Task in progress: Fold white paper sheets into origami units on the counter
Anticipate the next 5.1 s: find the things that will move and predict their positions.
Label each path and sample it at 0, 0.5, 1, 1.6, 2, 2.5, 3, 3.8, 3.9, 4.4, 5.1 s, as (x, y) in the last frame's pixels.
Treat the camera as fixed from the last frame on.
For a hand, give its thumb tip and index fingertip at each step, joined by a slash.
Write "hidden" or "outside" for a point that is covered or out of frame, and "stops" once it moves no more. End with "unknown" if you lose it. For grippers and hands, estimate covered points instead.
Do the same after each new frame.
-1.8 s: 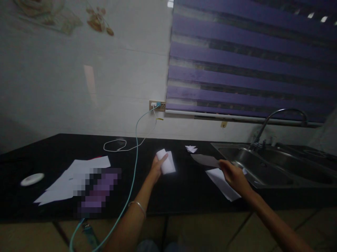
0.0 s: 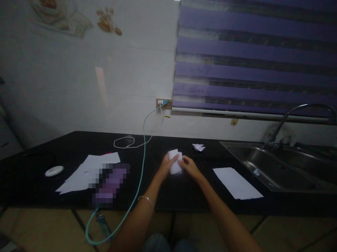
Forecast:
small folded white paper: (175, 161) (180, 160) (180, 161) (180, 163) (180, 163) (183, 161) (183, 162) (186, 160) (184, 161) (182, 164) (180, 166)
left hand: (178, 155)/(177, 152) (179, 156)/(178, 158) (181, 158)/(180, 159) (182, 160)/(180, 159) (182, 160)/(181, 160) (183, 160)/(179, 167) (182, 159)/(178, 171) (183, 160)/(179, 173) (183, 160)/(180, 171) (181, 158)/(179, 168) (177, 155)/(179, 165)
right hand: (179, 161)/(179, 163) (183, 157)/(180, 156) (183, 159)/(181, 158) (183, 158)/(181, 162) (184, 158)/(182, 163) (186, 156)/(185, 161) (187, 156)/(186, 162) (189, 156)/(187, 161) (187, 157)/(186, 162) (184, 158)/(184, 164) (183, 159)/(181, 165)

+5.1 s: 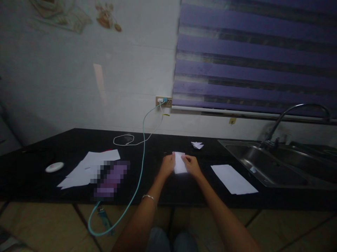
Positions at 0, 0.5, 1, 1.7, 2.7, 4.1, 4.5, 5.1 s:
left hand: (176, 152)/(178, 162) (174, 152)/(176, 161) (173, 151)/(175, 160) (176, 159)/(178, 155) (180, 156)/(182, 164) (176, 158)/(177, 154) stops
right hand: (182, 156)/(180, 161) (181, 157)/(180, 163) (181, 157)/(181, 163) (184, 158)/(182, 154) (181, 162)/(182, 155) (186, 155)/(187, 152) (186, 155)/(186, 153) (184, 157)/(184, 153)

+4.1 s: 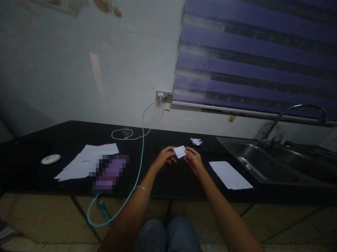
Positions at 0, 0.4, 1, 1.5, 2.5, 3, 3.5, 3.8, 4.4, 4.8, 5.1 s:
small folded white paper: (180, 152) (179, 153) (177, 153) (178, 155) (179, 157) (178, 157) (179, 161) (179, 162) (180, 160) (179, 159) (180, 156)
left hand: (176, 153)/(177, 149) (174, 152)/(176, 149) (173, 151)/(175, 149) (172, 153)/(175, 151) (173, 147)/(177, 156) (178, 153)/(177, 159) (180, 157)/(178, 163) (180, 157)/(178, 164) (177, 153)/(176, 164) (177, 153)/(174, 162) (179, 156)/(175, 165)
right hand: (185, 151)/(186, 149) (185, 151)/(185, 149) (183, 153)/(183, 149) (188, 152)/(183, 146) (182, 155)/(180, 153) (183, 151)/(181, 151) (180, 155)/(179, 156) (179, 157)/(179, 157) (181, 154)/(180, 154) (183, 153)/(182, 153) (184, 151)/(184, 150)

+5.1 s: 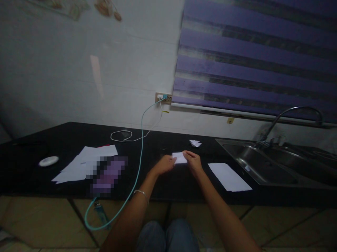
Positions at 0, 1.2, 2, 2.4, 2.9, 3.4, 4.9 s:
left hand: (178, 158)/(175, 167) (171, 148)/(170, 155) (175, 160)/(180, 154) (175, 159)/(180, 154) (175, 160)/(180, 154) (177, 158)/(181, 155) (174, 155)/(174, 154)
right hand: (184, 153)/(184, 152) (178, 159)/(178, 163) (177, 157)/(179, 162) (177, 157)/(178, 162) (177, 157)/(176, 162) (179, 160)/(176, 162) (178, 156)/(177, 156)

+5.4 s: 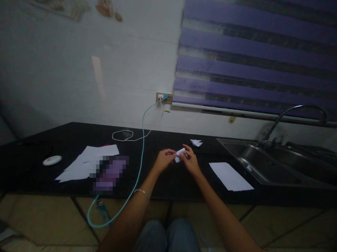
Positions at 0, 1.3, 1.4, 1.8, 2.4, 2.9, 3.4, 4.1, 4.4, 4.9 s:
small folded white paper: (180, 155) (178, 158) (178, 158) (177, 161) (178, 161) (178, 161) (178, 161) (177, 160) stops
left hand: (177, 155)/(176, 154) (176, 155)/(176, 153) (176, 155)/(176, 153) (176, 157)/(177, 156) (178, 156)/(178, 160) (180, 158)/(179, 163) (181, 160)/(181, 164) (181, 164)/(182, 164) (181, 163)/(180, 166) (180, 163)/(180, 166)

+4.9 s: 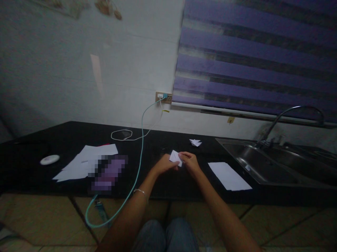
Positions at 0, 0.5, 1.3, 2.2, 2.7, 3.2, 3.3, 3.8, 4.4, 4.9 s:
small folded white paper: (175, 158) (175, 157) (177, 152) (175, 152) stops
left hand: (179, 163)/(179, 166) (177, 161)/(177, 160) (176, 153)/(175, 154) (175, 152)/(175, 153) (175, 151)/(172, 151) (174, 151)/(170, 148) (174, 151)/(170, 147) (175, 151)/(169, 147) (176, 152)/(178, 160) (172, 149)/(170, 162)

